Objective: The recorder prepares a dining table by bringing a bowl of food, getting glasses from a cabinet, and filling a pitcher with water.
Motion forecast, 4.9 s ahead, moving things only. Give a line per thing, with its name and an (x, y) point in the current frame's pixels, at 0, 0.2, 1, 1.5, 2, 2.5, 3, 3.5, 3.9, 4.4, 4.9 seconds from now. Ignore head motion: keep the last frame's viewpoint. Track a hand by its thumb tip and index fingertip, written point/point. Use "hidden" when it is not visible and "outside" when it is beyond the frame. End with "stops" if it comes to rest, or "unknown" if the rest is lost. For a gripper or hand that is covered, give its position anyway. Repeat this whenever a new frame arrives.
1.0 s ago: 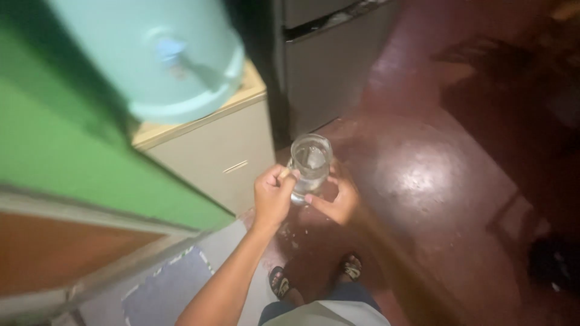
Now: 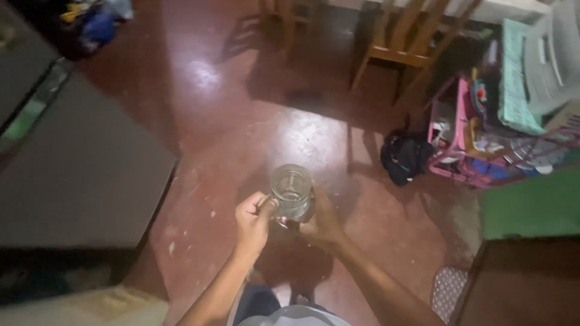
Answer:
clear glass pitcher with handle: (290, 192) (298, 168) (316, 57) (330, 6) outside outside outside outside outside stops
left hand: (274, 201)/(271, 213) (282, 174)/(282, 180) (299, 64)/(297, 70) (316, 10)/(315, 16) outside outside outside outside outside outside outside
right hand: (280, 220)/(296, 180) (289, 189)/(307, 154) (297, 72)/(326, 47) (317, 22)/outside outside outside outside outside outside outside outside

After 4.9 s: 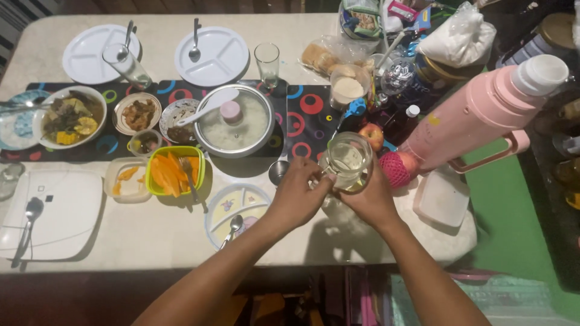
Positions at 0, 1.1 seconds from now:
clear glass pitcher with handle: (348, 161) (333, 133)
left hand: (333, 179)/(322, 180) (326, 146)/(322, 154)
right hand: (328, 190)/(352, 145) (322, 158)/(338, 114)

